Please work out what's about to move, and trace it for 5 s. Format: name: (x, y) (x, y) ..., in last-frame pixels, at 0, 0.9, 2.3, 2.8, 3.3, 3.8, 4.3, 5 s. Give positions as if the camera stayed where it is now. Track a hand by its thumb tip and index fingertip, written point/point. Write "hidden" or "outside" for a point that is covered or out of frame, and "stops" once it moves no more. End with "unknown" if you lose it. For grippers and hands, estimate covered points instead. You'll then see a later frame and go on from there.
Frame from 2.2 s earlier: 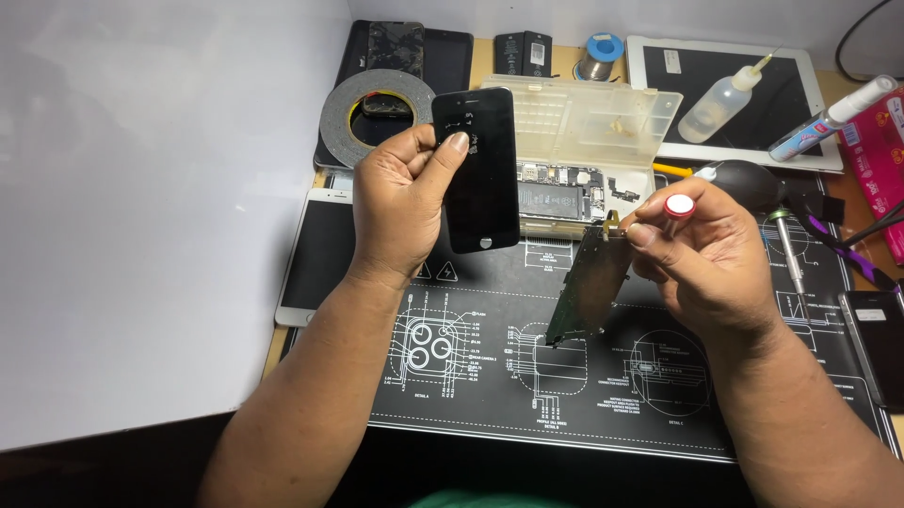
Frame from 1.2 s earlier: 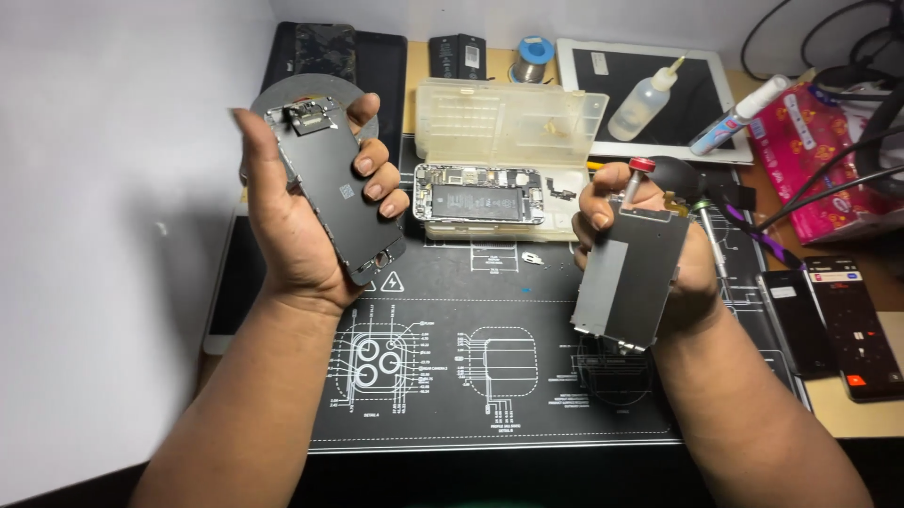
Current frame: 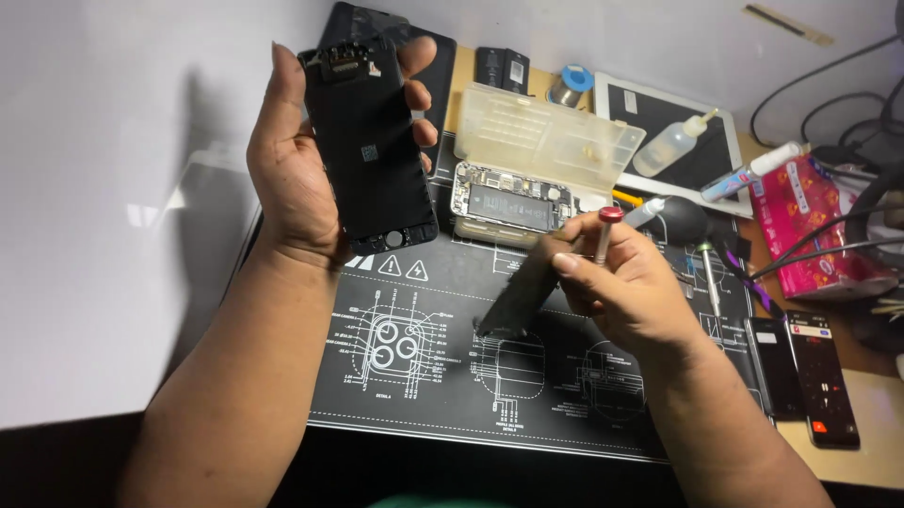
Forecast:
black phone screen assembly: (367, 147) (323, 147) (510, 281) (518, 287) (499, 271) (444, 207) (454, 216) (493, 285)
thin metal shield plate: (523, 289) (407, 280) (395, 235) stops
red-capped silver screwdriver: (603, 243) hidden (638, 271) (624, 270) (677, 215) (529, 307) (549, 286) (549, 286)
black tweezers: hidden (677, 334) (677, 334) (677, 334) (677, 334) (677, 334) (677, 334) (774, 212)
left hand: (276, 46)/(427, 52) (186, 47)/(392, 32) (506, 193)/(553, 246) (516, 194)/(563, 256) (536, 226)/(559, 235) (453, 141)/(491, 155) (471, 153)/(504, 166) (537, 256)/(545, 272)
right hand: (562, 264)/(564, 243) (440, 228)/(448, 225) (551, 272)/(586, 219) (553, 261)/(573, 234) (626, 232)/(626, 219) (496, 309)/(514, 313) (685, 312)/(676, 301) (728, 242)/(733, 229)

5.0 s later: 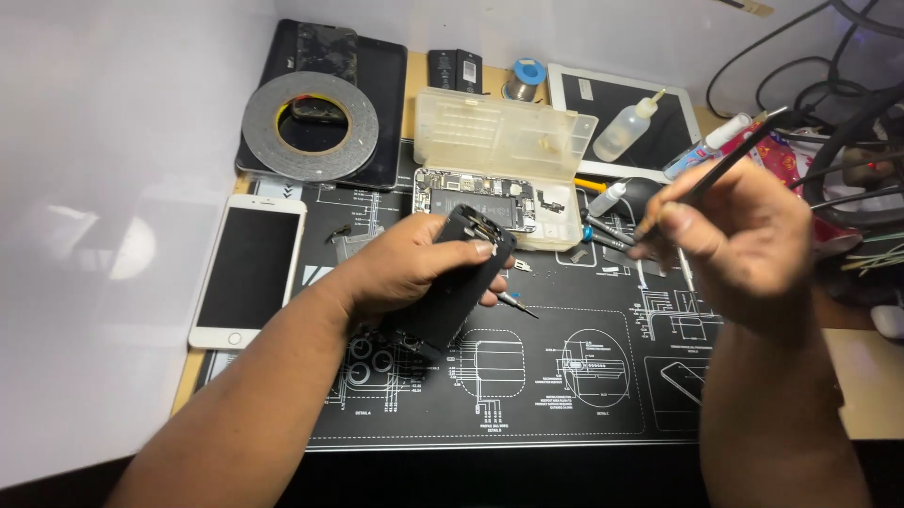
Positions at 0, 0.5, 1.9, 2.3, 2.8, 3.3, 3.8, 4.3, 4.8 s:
black phone screen assembly: (452, 282) (450, 276) (447, 280) (451, 279) (449, 285) (431, 209) (433, 214) stops
black tweezers: (706, 181) (570, 209) (572, 213) (559, 210) (561, 217) (568, 200) (567, 199) (560, 206) (559, 210)
left hand: (489, 249)/(504, 263) (491, 251)/(500, 267) (499, 247)/(505, 268) (502, 247)/(509, 267) (503, 255)/(510, 281) (484, 225)/(482, 185) (474, 228)/(476, 195) (480, 225)/(483, 200) (474, 217)/(482, 202)
right hand: (668, 214)/(672, 202) (562, 215)/(551, 214) (555, 222)/(544, 220) (558, 214)/(544, 216) (560, 220)/(548, 225) (563, 198)/(553, 204) (567, 190)/(557, 207) (547, 200)/(542, 216) (544, 203)/(542, 222)

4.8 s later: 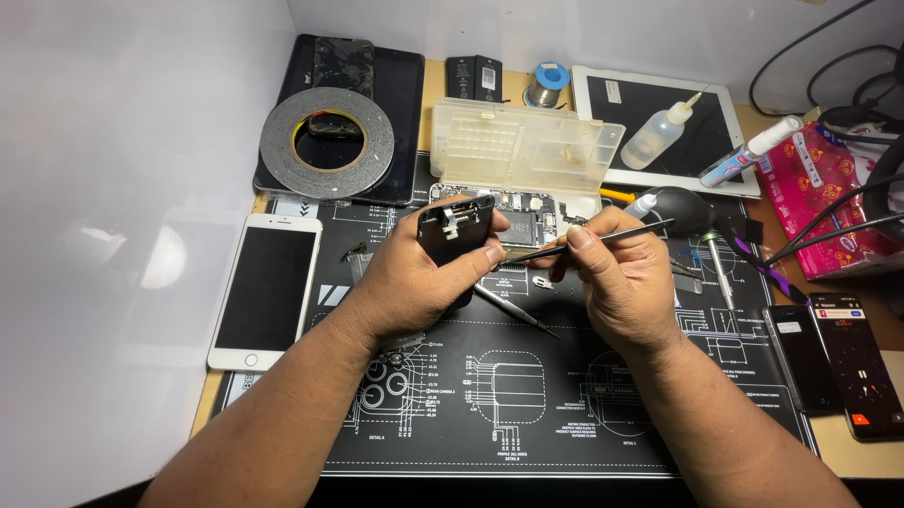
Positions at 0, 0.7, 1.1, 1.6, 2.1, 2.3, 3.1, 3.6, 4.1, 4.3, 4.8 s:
black phone screen assembly: (455, 244) (452, 239) (455, 243) (455, 245) (455, 249) (459, 248) (419, 231) (422, 288) (403, 369) (391, 361) (387, 358)
black tweezers: (586, 243) (591, 252) (592, 255) (597, 261) (556, 294) (547, 314) (514, 351) (558, 385) (636, 345) (623, 351) (623, 351)
left hand: (494, 247)/(503, 230) (489, 242)/(497, 227) (493, 245)/(501, 231) (492, 248)/(501, 229) (495, 250)/(502, 227) (499, 251)/(506, 226) (463, 216)/(468, 197) (460, 283)/(499, 264) (438, 365)/(477, 317) (435, 346)/(441, 299) (430, 340)/(427, 297)
right hand: (570, 229)/(568, 247) (561, 245)/(554, 260) (564, 247)/(557, 261) (561, 253)/(554, 268) (518, 266)/(517, 252) (510, 273)/(508, 264) (519, 339)/(516, 325) (573, 365)/(566, 346) (649, 345)/(638, 326) (661, 265)/(673, 239) (668, 142)/(706, 118)

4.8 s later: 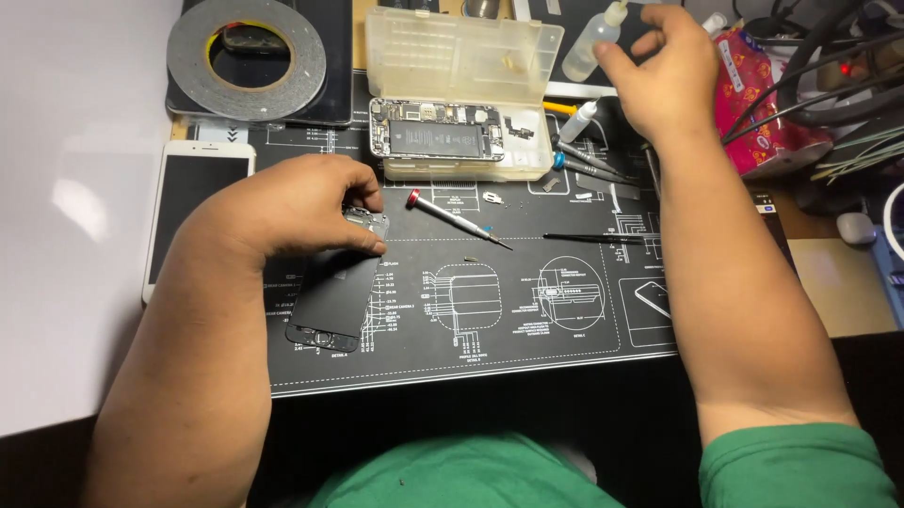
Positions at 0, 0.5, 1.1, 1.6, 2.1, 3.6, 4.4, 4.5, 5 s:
black phone screen assembly: (339, 279) (328, 217) stops
clear squeeze bottle with nozzle: (593, 47) (577, 146) (554, 284) (543, 282) (541, 281) (549, 279) (546, 279) (550, 279) (569, 255)
left hand: (381, 254)/(374, 216) (407, 239)/(411, 226) (438, 271)/(451, 274) (436, 268)/(447, 275) (436, 268)/(445, 278) (435, 275)/(442, 278) (438, 259)/(444, 268) (437, 262)/(444, 267) (436, 271)/(439, 276)

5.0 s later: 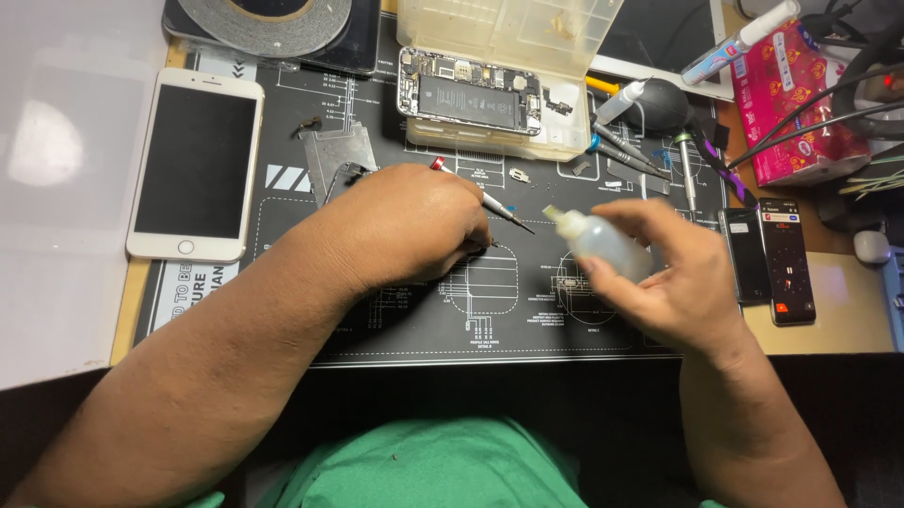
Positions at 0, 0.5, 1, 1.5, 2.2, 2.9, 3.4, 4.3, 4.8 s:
clear squeeze bottle with nozzle: (606, 246) (702, 17) (639, 16) stops
purple and black toothbrush: (725, 171) (725, 171) (725, 171) (725, 171) (718, 124) (571, 270) (560, 284) (572, 284) (565, 291)
tiny dark phone part: (494, 244) (486, 238) (484, 241) (488, 238) (483, 237) (477, 236) (479, 234) (480, 240) (481, 243)
left hand: (458, 248)/(460, 253) (472, 236)/(458, 239) (464, 243)/(470, 246) (463, 237)/(451, 239) (464, 239)/(454, 229) (435, 245)/(431, 253) (444, 258)/(465, 237) (443, 275)/(472, 225) (449, 300)/(479, 251)
right hand: (586, 260)/(600, 211) (693, 10)/outside (623, 26)/outside (762, 130)/(757, 127) (736, 153)/(735, 142) (584, 319)/(577, 259) (560, 318)/(528, 269) (571, 299)/(539, 252) (572, 321)/(540, 276)

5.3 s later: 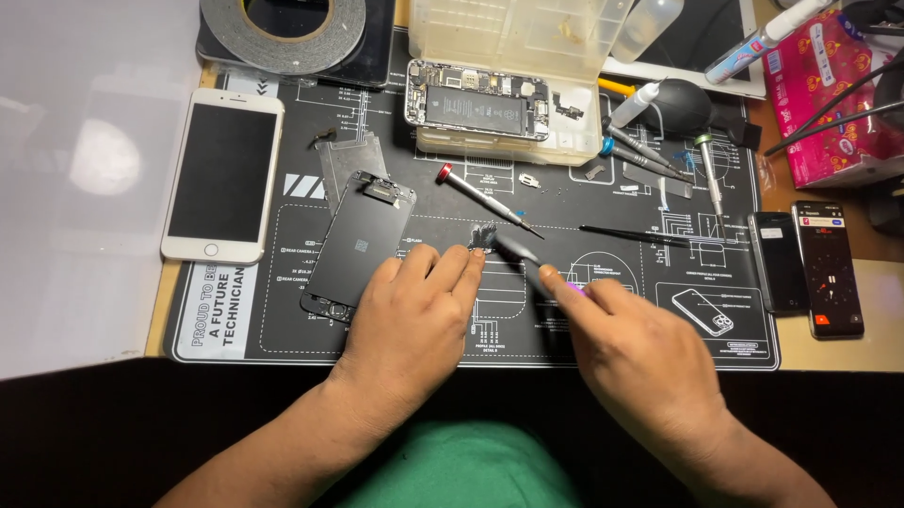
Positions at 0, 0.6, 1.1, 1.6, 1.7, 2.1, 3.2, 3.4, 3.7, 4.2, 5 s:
purple and black toothbrush: (568, 282) (562, 284) (559, 290) (557, 285) (553, 288) (550, 290) (565, 291) (549, 295) (550, 293) (597, 279) (599, 267)
tiny dark phone part: (484, 250) (483, 249) (480, 245) (473, 247) hidden hidden (477, 241) (480, 243) (483, 245) (490, 249) (497, 233)
left hand: (453, 282)/(478, 250) (451, 283)/(477, 250) (463, 291)/(474, 250) (452, 294)/(462, 242) (453, 294)/(464, 246) (458, 298)/(469, 250) (466, 290)/(471, 241) (467, 290)/(471, 238) (448, 275)/(471, 243) (453, 273)/(460, 281) (462, 261)/(474, 275)
right hand: (578, 321)/(541, 273) (571, 315)/(543, 267) (566, 322)/(539, 276) (565, 318)/(539, 273) (561, 318)/(535, 277) (563, 320)/(532, 277) (577, 325)/(543, 278) (566, 330)/(532, 283) (565, 328)/(533, 281) (610, 314)/(579, 267) (608, 297)/(581, 254)

